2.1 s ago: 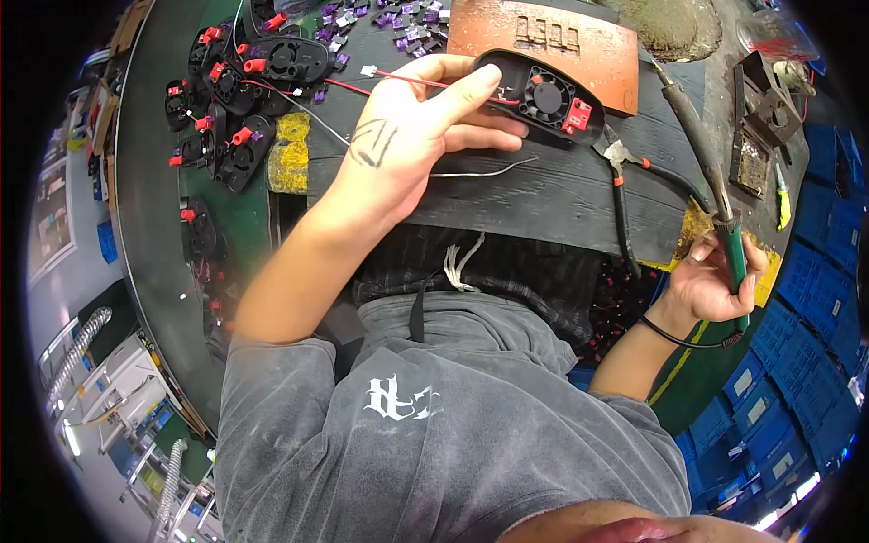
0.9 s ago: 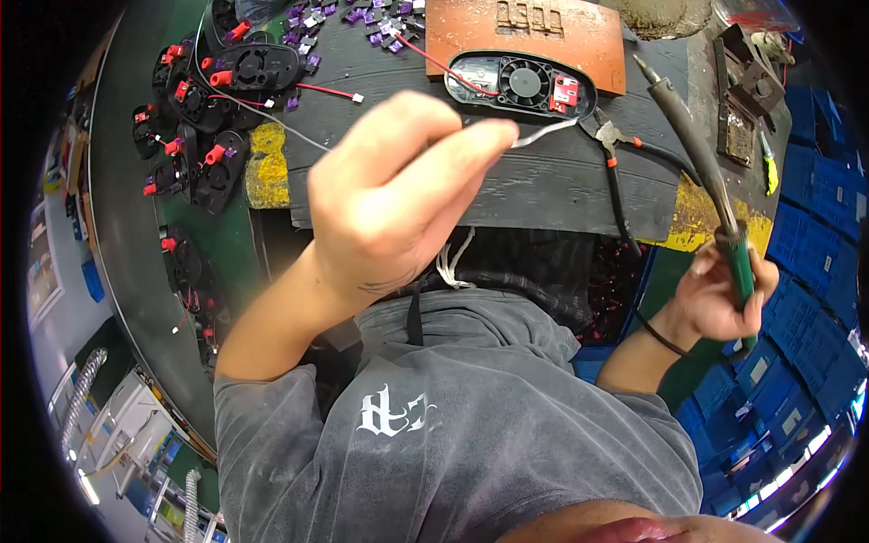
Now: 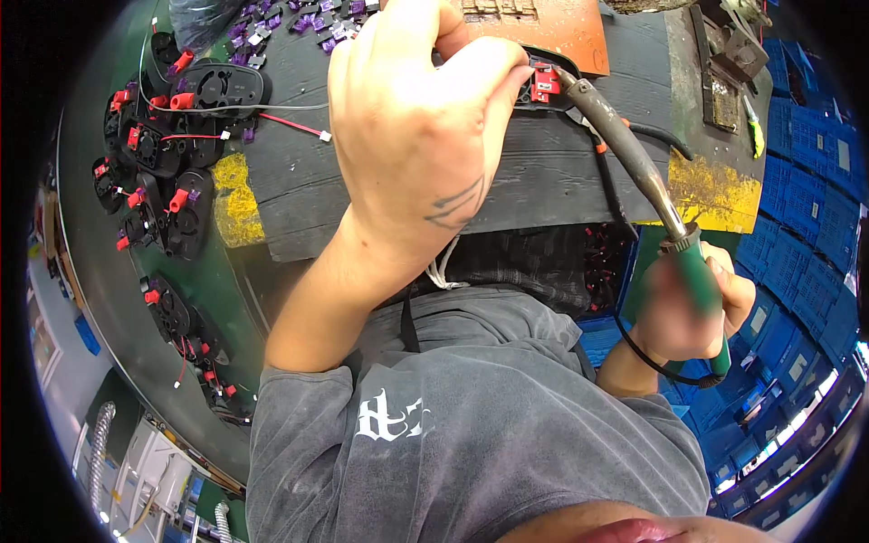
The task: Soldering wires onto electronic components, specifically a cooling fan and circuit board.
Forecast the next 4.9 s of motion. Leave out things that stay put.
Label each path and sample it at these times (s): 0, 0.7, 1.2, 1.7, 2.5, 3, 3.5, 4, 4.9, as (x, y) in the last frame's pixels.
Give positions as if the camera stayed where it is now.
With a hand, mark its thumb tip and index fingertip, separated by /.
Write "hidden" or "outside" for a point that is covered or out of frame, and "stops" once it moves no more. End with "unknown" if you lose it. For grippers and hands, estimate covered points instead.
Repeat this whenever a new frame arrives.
green-handled soldering iron: (669, 217) (666, 218) (666, 220) (666, 223) (665, 223) (679, 231) (666, 233) stops
silver solder wire: (318, 106) (323, 106) (324, 107) (323, 109) (323, 109) (315, 128) (330, 128) stops
left hand: (517, 89)/(513, 51) (519, 84)/(522, 60) (513, 82)/(520, 56) (514, 80)/(520, 58) (509, 81)/(519, 57) (515, 86)/(525, 67) (505, 89)/(514, 72) (532, 94)/(541, 78) (529, 89)/(540, 72)
right hand: (719, 318)/(717, 260) (717, 318)/(714, 264) (714, 322)/(711, 267) (710, 328)/(713, 273) (712, 326)/(711, 271) (722, 342)/(725, 281) (712, 338)/(712, 283) (709, 339)/(709, 284) (704, 340)/(707, 285)

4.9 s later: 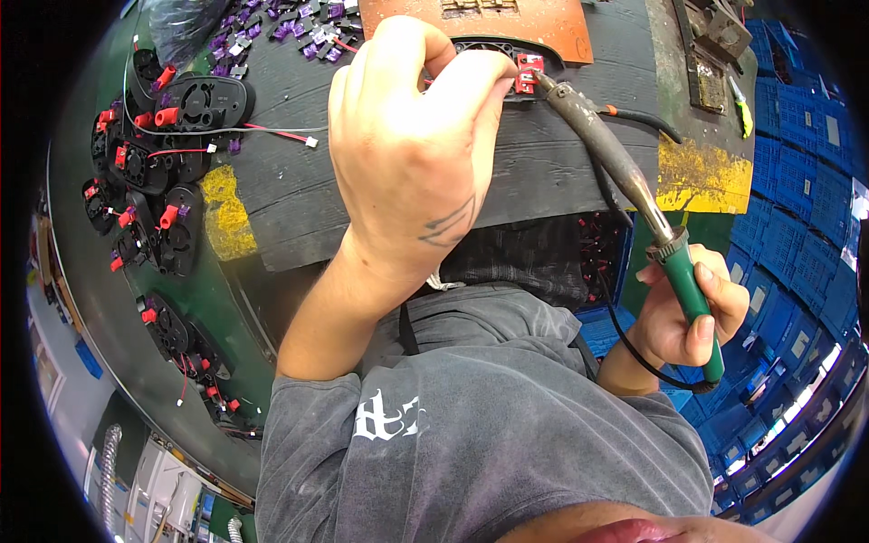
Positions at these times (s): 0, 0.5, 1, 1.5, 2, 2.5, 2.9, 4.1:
silver solder wire: (318, 129) (312, 133) (308, 137) (303, 149) (308, 153) (320, 144) stops
left hand: (513, 80)/(523, 62) (481, 80)/(492, 64) (476, 83)/(486, 67) (466, 93)/(475, 77) (476, 107)/(474, 96) (475, 96)/(487, 80) stops

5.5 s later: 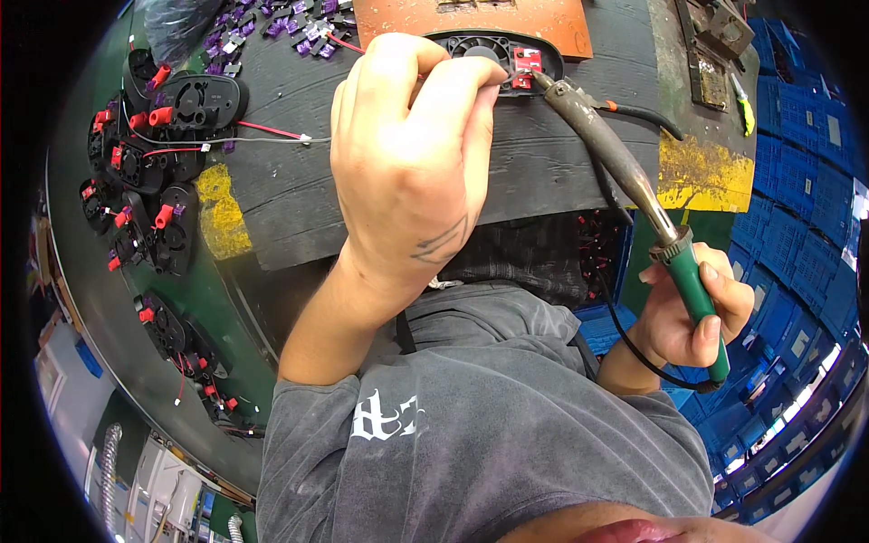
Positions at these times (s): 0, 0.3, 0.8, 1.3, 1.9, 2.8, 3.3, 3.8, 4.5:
silver solder wire: hidden (325, 135) (327, 135) (324, 136) (314, 140) (319, 138) (317, 143) (297, 168) (272, 188)
right hand: (715, 327)/(712, 266) (713, 327)/(711, 267) (714, 325)/(710, 267) (717, 325)/(711, 265) (717, 327)/(714, 267) (714, 331)/(712, 270) (711, 328)/(708, 268) (728, 327)/(725, 266) (735, 303)/(724, 242)

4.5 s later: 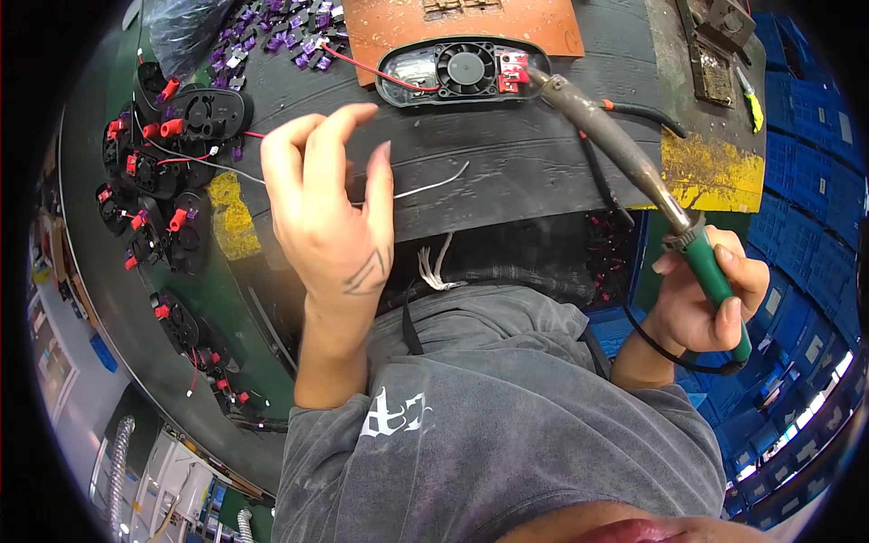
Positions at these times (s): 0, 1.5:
black oval fan housing with red circuit board: (463, 69) (139, 384)
green-handled soldering iron: (671, 209) (685, 76)
left hand: (387, 154)/(371, 110) (163, 387)/(122, 390)
right hand: (736, 308)/(725, 244) (754, 160)/(730, 128)

